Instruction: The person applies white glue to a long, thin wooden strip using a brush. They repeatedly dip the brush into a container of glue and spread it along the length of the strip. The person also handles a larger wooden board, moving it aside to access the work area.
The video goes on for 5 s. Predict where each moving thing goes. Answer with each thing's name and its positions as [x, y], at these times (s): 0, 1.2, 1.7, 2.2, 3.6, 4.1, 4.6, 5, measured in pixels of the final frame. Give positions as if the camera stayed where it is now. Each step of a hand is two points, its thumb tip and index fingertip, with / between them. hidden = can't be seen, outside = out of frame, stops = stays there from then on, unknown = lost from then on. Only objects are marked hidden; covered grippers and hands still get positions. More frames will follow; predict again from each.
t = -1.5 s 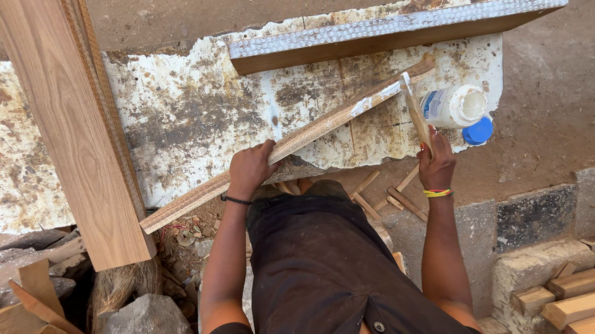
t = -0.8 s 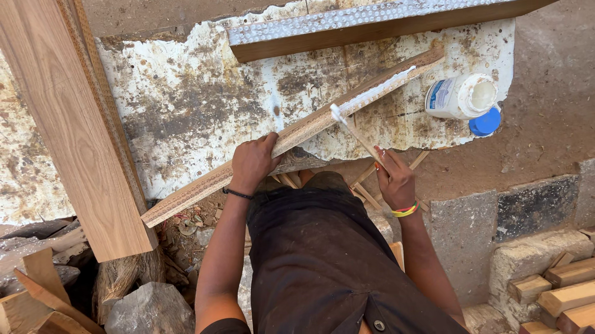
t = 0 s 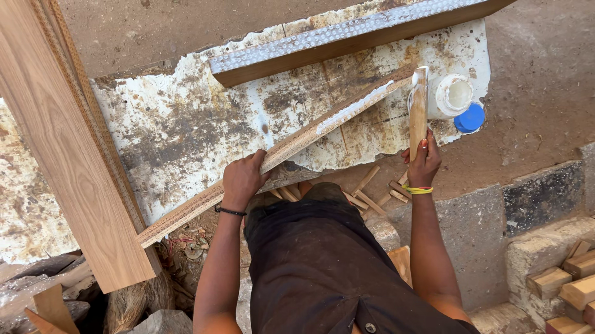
flat wooden glue spreader stick: [418, 113] [388, 132] [448, 97] [442, 97] [439, 119] [415, 118] [404, 112] [424, 96]
right hand: [424, 138]/[423, 126] [393, 162]/[395, 146] [440, 129]/[452, 113] [435, 129]/[446, 113] [431, 142]/[442, 133] [414, 146]/[425, 129] [409, 142]/[414, 126] [425, 125]/[436, 108]

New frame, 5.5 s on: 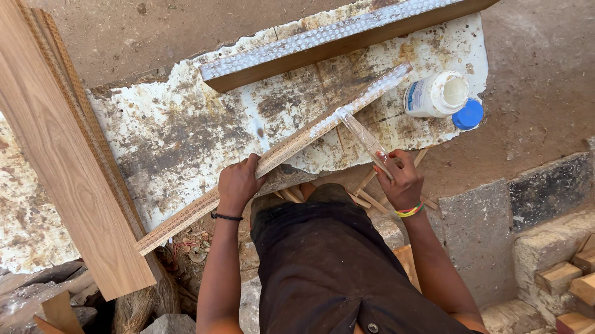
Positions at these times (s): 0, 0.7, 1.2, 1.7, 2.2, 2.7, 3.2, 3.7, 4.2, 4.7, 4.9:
flat wooden glue spreader stick: [366, 140] [411, 83] [359, 150] [386, 141] [381, 135] [388, 120] [339, 154] [359, 153] [390, 122] [371, 142] [361, 156]
left hand: [265, 177]/[254, 163] [266, 176]/[255, 162] [270, 176]/[259, 163] [268, 178]/[257, 162] [273, 172]/[257, 162] stops
right hand: [377, 167]/[379, 152] [415, 116]/[422, 98] [366, 174]/[372, 160] [394, 171]/[400, 158] [385, 164]/[391, 153] [395, 149]/[401, 135] [356, 180]/[359, 168] [365, 179]/[369, 167] [393, 152]/[399, 141] [372, 172]/[377, 160] [366, 184]/[370, 173]

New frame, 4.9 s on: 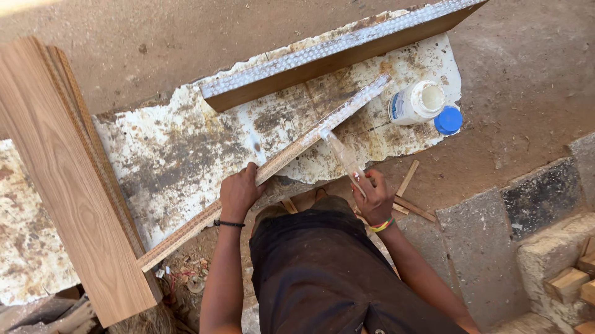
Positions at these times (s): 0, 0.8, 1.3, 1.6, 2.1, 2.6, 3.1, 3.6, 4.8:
flat wooden glue spreader stick: [346, 160] [376, 129] [387, 126] [398, 118] [387, 125] [379, 122] [390, 113] [361, 152] [350, 153]
right hand: [354, 185]/[356, 174] [386, 154]/[393, 145] [393, 156]/[401, 150] [402, 144]/[408, 133] [390, 151]/[396, 141] [386, 151]/[392, 139] [395, 139]/[403, 128] [370, 177]/[375, 165] [357, 178]/[363, 169]

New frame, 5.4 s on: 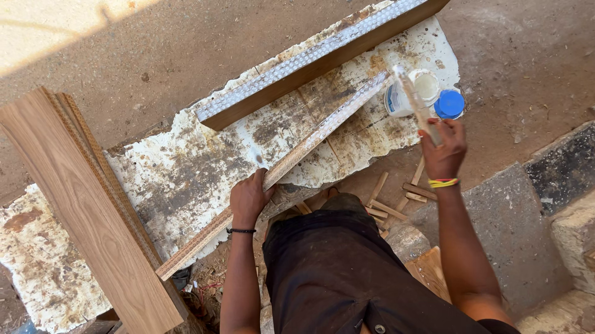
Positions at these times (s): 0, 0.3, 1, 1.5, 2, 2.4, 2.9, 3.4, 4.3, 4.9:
long thin wooden strip: [278, 171] [280, 169] [289, 170] [289, 166] [287, 165] [289, 160] [307, 155] [313, 146] [315, 141] [311, 141]
flat wooden glue spreader stick: [417, 105] [449, 107] [423, 81] [464, 82] [456, 121] [429, 116] [462, 96] [410, 90] [380, 134] [374, 127]
left hand: [276, 189]/[262, 175] [278, 186]/[264, 171] [283, 189]/[271, 176] [285, 184]/[273, 170] [288, 178]/[273, 165] [286, 174]/[273, 160] [300, 168]/[290, 160] [315, 154]/[304, 143] [310, 159]/[294, 151] [307, 157]/[293, 150]
right hand: [420, 132]/[430, 124] [464, 124]/[471, 119] [434, 79]/[437, 80] [477, 83]/[485, 77] [469, 135]/[470, 132] [449, 131]/[444, 132] [456, 120]/[456, 103] [412, 117]/[411, 97] [390, 157]/[390, 142] [375, 153]/[379, 137]

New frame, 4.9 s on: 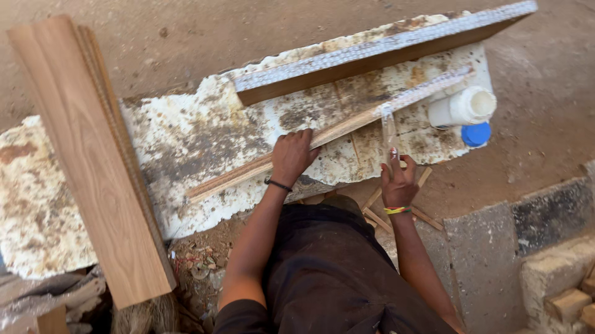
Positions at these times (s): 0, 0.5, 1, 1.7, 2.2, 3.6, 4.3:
flat wooden glue spreader stick: [390, 139] [385, 143] [389, 143] [379, 145] [378, 139] [407, 132] [411, 101]
right hand: [383, 164]/[393, 150] [382, 174]/[388, 156] [398, 169]/[403, 155] [389, 173]/[393, 158] [383, 167]/[388, 153] [405, 159]/[411, 146] [412, 128]/[418, 113]

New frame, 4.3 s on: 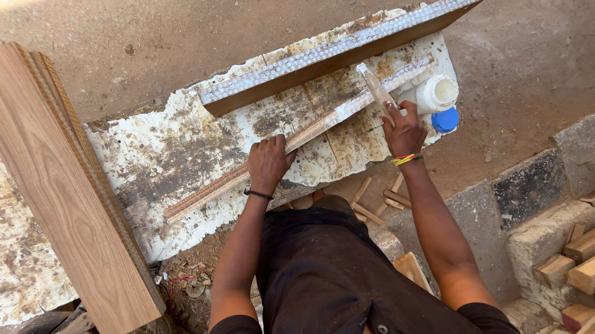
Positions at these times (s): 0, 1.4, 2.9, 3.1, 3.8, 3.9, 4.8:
flat wooden glue spreader stick: [379, 93] [380, 81] [378, 146] [389, 130] [386, 141] [381, 144] [387, 127]
right hand: [384, 119]/[388, 104] [385, 108]/[391, 94] [377, 173]/[387, 161] [386, 156]/[396, 144] [396, 155]/[393, 147] [392, 157]/[384, 151] [399, 155]/[402, 141]

